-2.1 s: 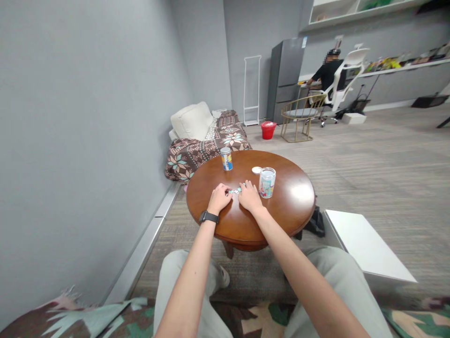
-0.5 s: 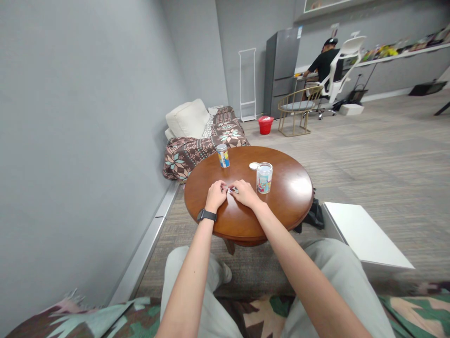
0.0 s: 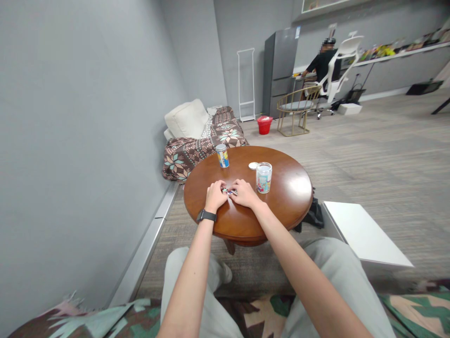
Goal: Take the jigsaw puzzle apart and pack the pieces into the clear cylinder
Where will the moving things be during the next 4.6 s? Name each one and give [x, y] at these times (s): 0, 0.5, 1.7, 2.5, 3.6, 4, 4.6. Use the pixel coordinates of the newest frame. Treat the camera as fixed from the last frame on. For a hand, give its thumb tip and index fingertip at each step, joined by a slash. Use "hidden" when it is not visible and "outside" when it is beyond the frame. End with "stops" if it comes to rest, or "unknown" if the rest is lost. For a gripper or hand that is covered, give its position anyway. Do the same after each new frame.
small jigsaw puzzle pieces: [229, 192] [230, 188] [238, 189] [231, 190] stops
left hand: [223, 192]/[226, 188] [226, 190]/[227, 187] [232, 191]/[230, 190] [226, 193]/[231, 189] stops
right hand: [230, 194]/[229, 192] [229, 189]/[229, 190] [255, 180]/[256, 167] [238, 191]/[232, 188] stops

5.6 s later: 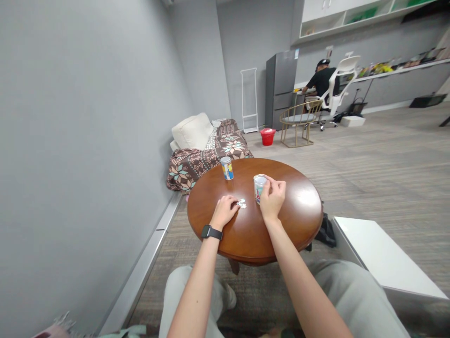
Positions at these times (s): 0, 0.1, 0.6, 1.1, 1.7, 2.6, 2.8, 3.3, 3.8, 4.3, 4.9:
clear cylinder with teal and pink label: [259, 188] [259, 188] [259, 188] [259, 188] [259, 188] [259, 188] [259, 188] [259, 188] [259, 188] [256, 191] [250, 195]
small jigsaw puzzle pieces: [241, 203] [241, 203] [239, 204] [240, 203] [240, 205] [239, 204] [239, 204] [237, 205] [236, 204] [235, 197] [239, 189]
left hand: [239, 205]/[240, 204] [239, 206]/[240, 204] [237, 207]/[237, 206] [235, 203]/[236, 204] [235, 204]/[236, 205] [233, 202]/[234, 202] [233, 202]/[234, 203] [233, 202]/[234, 203] [233, 202]/[234, 203] [232, 197]/[233, 199] [237, 195]/[239, 189]
right hand: [268, 183]/[264, 180] [263, 188]/[257, 186] [243, 208]/[234, 203] [241, 209]/[238, 200] [241, 209]/[236, 202] [242, 209]/[237, 204] [241, 209]/[239, 203] [242, 208]/[239, 204] [259, 169]/[261, 173] [251, 198]/[256, 185] [245, 206]/[245, 186]

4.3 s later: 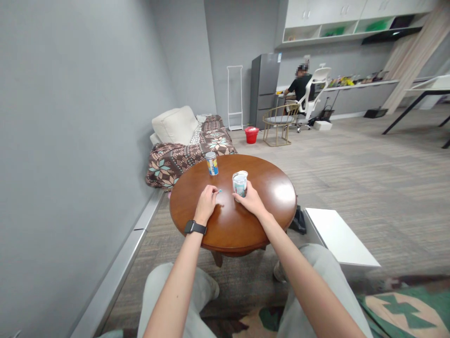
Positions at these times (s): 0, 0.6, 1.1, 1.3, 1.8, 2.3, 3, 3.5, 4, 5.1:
clear cylinder with teal and pink label: [240, 185] [232, 189] [224, 189] [217, 187] [216, 188] [218, 188] [222, 187] [225, 188] stops
round white lid: [243, 173] [243, 173] [243, 173] [243, 173] [243, 173] [243, 173] [239, 183] [233, 175] [225, 178] [226, 181]
left hand: [216, 192]/[218, 194] [221, 189]/[223, 184] [229, 193]/[221, 182] [224, 190]/[213, 181] [224, 191]/[213, 182] [226, 192]/[215, 182] [229, 194]/[222, 185] [232, 197]/[226, 187] [232, 197]/[227, 189] [233, 197]/[227, 191]
right hand: [235, 193]/[239, 180] [228, 201]/[229, 181] [239, 203]/[229, 188] [240, 202]/[231, 188] [241, 202]/[232, 190] [243, 191]/[239, 178] [238, 172]/[238, 174] [227, 176]/[232, 178] [229, 184]/[223, 180] [228, 186]/[227, 184]

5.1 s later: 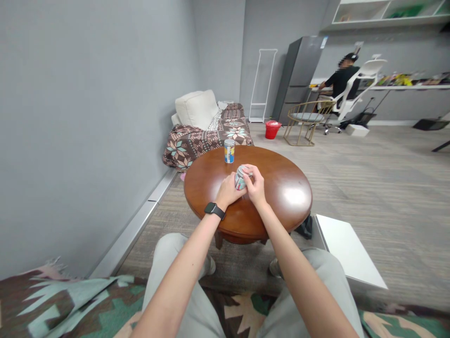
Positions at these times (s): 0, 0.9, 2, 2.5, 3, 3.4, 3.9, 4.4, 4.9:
clear cylinder with teal and pink label: [240, 179] [240, 184] [239, 175] [241, 188] [236, 177] [245, 183] [246, 184] [247, 177] [252, 174]
round white lid: [243, 169] [240, 172] [240, 170] [241, 176] [238, 172] [253, 179] [253, 178] [252, 168] [252, 166]
left hand: [246, 187]/[240, 180] [244, 191]/[242, 175] [237, 185]/[235, 178] [246, 195]/[241, 185] [233, 184]/[233, 179] [246, 193]/[242, 182] [248, 193]/[244, 186] [245, 187]/[242, 181] [245, 191]/[243, 186]
right hand: [244, 175]/[243, 172] [234, 176]/[241, 175] [234, 172]/[235, 169] [235, 177]/[234, 175] [234, 170]/[234, 166] [251, 170]/[250, 172] [251, 171]/[251, 169] [243, 175]/[247, 170] [245, 177]/[256, 170]

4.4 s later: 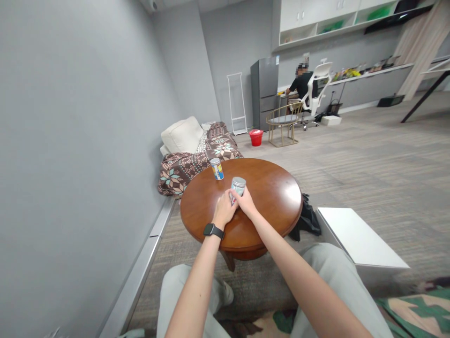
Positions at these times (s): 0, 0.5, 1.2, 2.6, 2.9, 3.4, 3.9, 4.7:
clear cylinder with teal and pink label: [238, 190] [241, 186] [253, 179] [251, 168] stops
round white lid: [239, 180] [239, 178] [253, 169] [250, 159] stops
cylinder with yellow and blue label: [217, 169] [217, 169] [217, 169] [217, 169] [217, 169] [216, 169] [224, 173] [234, 188]
round white lid: [215, 161] [215, 161] [215, 161] [215, 161] [215, 161] [214, 161] [221, 164] [237, 183]
left hand: [238, 199]/[234, 194] [239, 203]/[236, 199] [238, 205]/[237, 200] [237, 205]/[236, 200] [233, 198]/[229, 193] [221, 175]/[210, 171] [228, 179]/[222, 175] [237, 198]/[230, 189]
right hand: [233, 189]/[236, 183] [235, 190]/[245, 181] [247, 192]/[251, 189] [248, 187]/[246, 182] [246, 188]/[244, 184] [246, 189]/[243, 186] [246, 189]/[243, 186] [243, 181]/[239, 182]

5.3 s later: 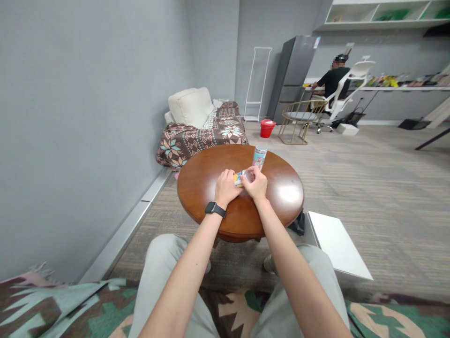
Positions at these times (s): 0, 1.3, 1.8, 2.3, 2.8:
round white lid: [248, 176] [251, 165] [249, 173] [247, 185] [245, 188]
right hand: [241, 174]/[247, 174] [256, 164]/[249, 162] [250, 167]/[248, 172] [242, 172]/[245, 181] [241, 178]/[246, 183]

